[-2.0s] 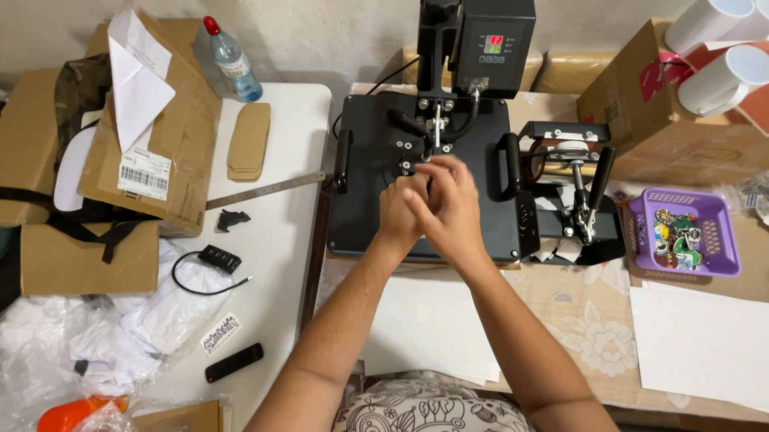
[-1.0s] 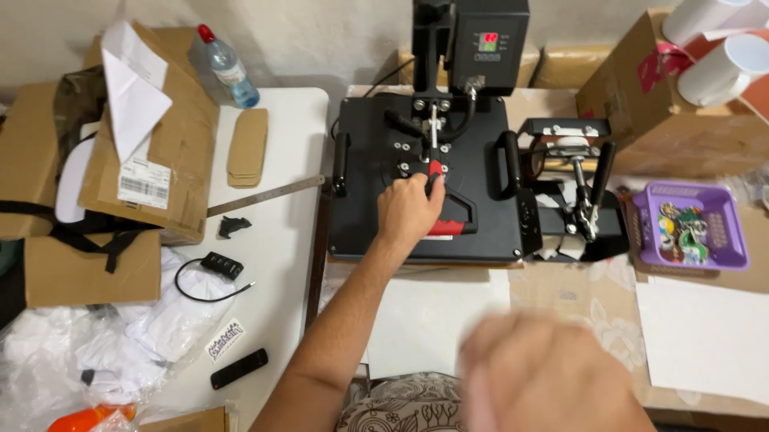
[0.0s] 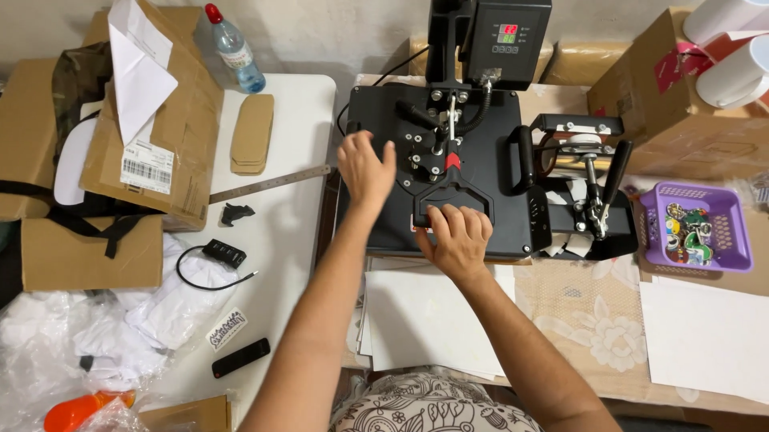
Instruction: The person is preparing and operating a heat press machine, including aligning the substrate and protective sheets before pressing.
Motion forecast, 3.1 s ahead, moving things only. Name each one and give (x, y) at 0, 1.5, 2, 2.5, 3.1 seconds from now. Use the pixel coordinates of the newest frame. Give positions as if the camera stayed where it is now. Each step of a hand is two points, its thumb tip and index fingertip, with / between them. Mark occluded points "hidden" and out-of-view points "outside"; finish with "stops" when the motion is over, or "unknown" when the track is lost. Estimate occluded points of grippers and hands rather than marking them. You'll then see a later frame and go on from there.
left hand: (389, 144)/(370, 136) (357, 146)/(347, 140) (356, 143)/(353, 113) (357, 145)/(351, 116) (356, 148)/(349, 124)

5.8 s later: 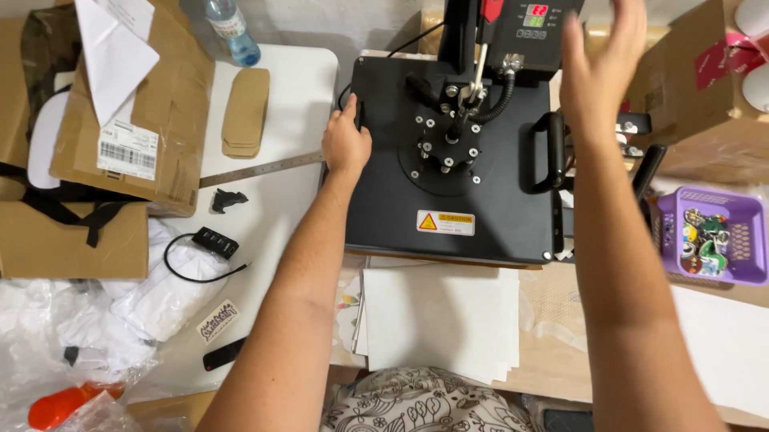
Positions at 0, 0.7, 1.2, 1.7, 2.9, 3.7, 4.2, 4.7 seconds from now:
black heat press swing head with lever: (447, 156) (431, 153) (358, 111) (334, 59) (346, 111) stops
brown Teflon protective sheet: hidden (530, 234) (530, 234) (530, 234) (436, 180) (439, 183) (498, 233) (753, 400)
left hand: (358, 129)/(350, 96) (349, 109)/(346, 78) (423, 168)/(413, 149) (350, 115)/(339, 116) (341, 163)/(333, 163) (344, 160)/(338, 161) (351, 222)/(351, 220) (533, 414)/(532, 415)
right hand: (575, 57)/(606, 32) (517, 181)/(535, 166) (382, 207)/(403, 174) (309, 184)/(331, 148) (538, 173)/(544, 171) (549, 164)/(549, 165) (660, 241)/(660, 243) outside

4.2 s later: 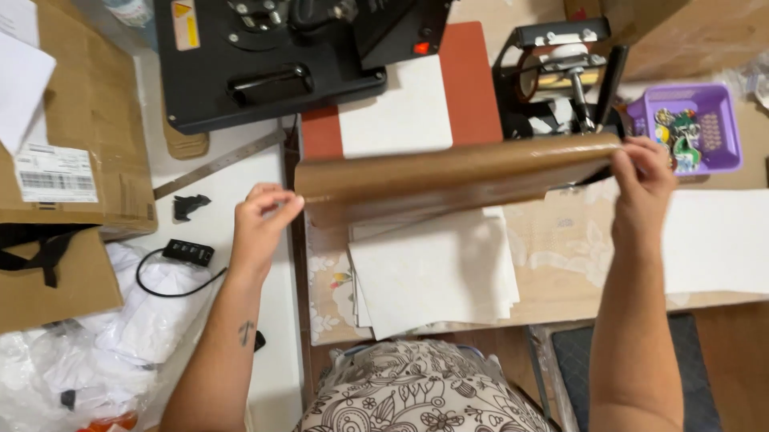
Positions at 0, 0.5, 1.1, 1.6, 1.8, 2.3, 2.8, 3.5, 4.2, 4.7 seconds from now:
brown Teflon protective sheet: (457, 178) (720, 285) (592, 223) (588, 205) stops
white transfer paper sheet: (396, 108) (396, 108) (396, 108) (396, 108) (396, 108) (396, 108) (347, 150) (272, 249) (395, 225) (679, 216)
left hand: (302, 199)/(301, 197) (523, 344)/(523, 346) (504, 331)/(505, 335) (361, 255)/(367, 247) (302, 225)/(306, 218) (283, 174)/(291, 178) (284, 181)/(285, 186) (182, 322)/(188, 315) (307, 278)/(312, 269) (628, 211)/(628, 212)
right hand: (616, 151)/(616, 152) outside (580, 126)/(578, 129) (493, 142)/(484, 142) (470, 119)/(464, 132) (443, 105)/(438, 125) (408, 128)/(406, 141) (330, 248)/(324, 250) (447, 259)/(439, 249) (683, 287)/(684, 276)

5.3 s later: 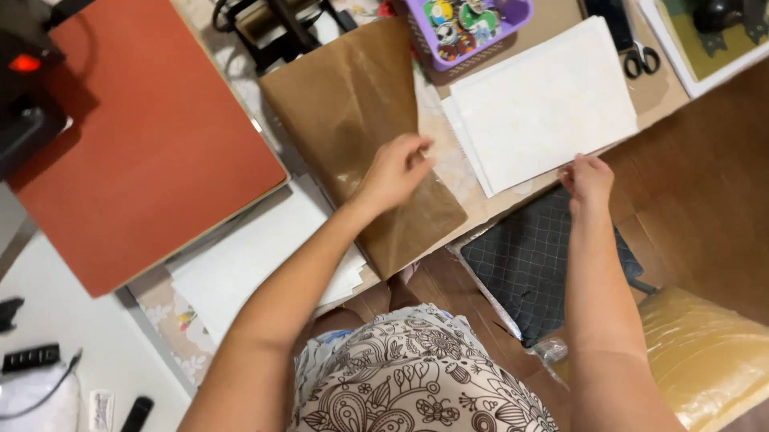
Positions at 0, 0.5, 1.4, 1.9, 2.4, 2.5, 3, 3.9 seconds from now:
brown Teflon protective sheet: (354, 132) (354, 132) (354, 132) (354, 132) (354, 132) (354, 132) (354, 132) (385, 135)
white transfer paper sheet: (250, 258) (250, 258) (154, 355) (154, 211) (139, 135) (131, 136) (106, 156) (77, 176)
left hand: (430, 163)/(431, 143) (213, 322)/(204, 322) (108, 381)/(100, 362) (120, 274)/(119, 265) (164, 210)/(166, 219) (166, 209)/(168, 218) (132, 216)/(158, 228) (256, 251)/(255, 239)
right hand: (578, 152)/(585, 150) (312, 274)/(303, 235) (258, 282)/(274, 243) (286, 248)/(288, 220) (303, 247)/(306, 221) (307, 246)/(310, 221) (317, 234)/(319, 211) (403, 82)/(419, 69)

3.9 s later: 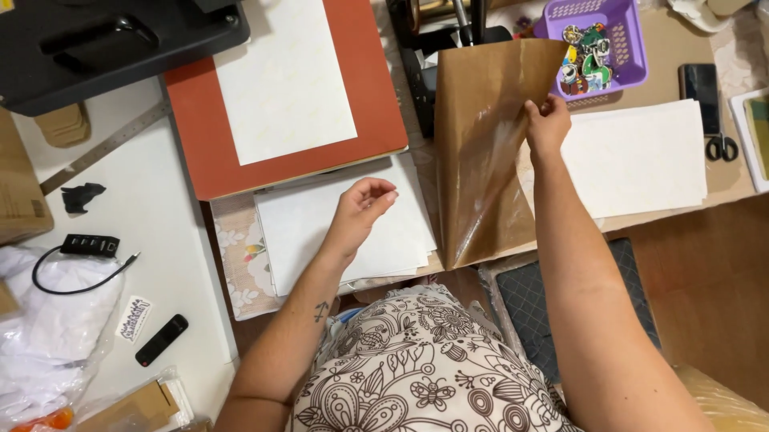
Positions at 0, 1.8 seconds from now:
brown Teflon protective sheet: (487, 144) (337, 94)
left hand: (396, 195)/(393, 186) (207, 224)/(205, 228)
right hand: (527, 101)/(544, 93) outside

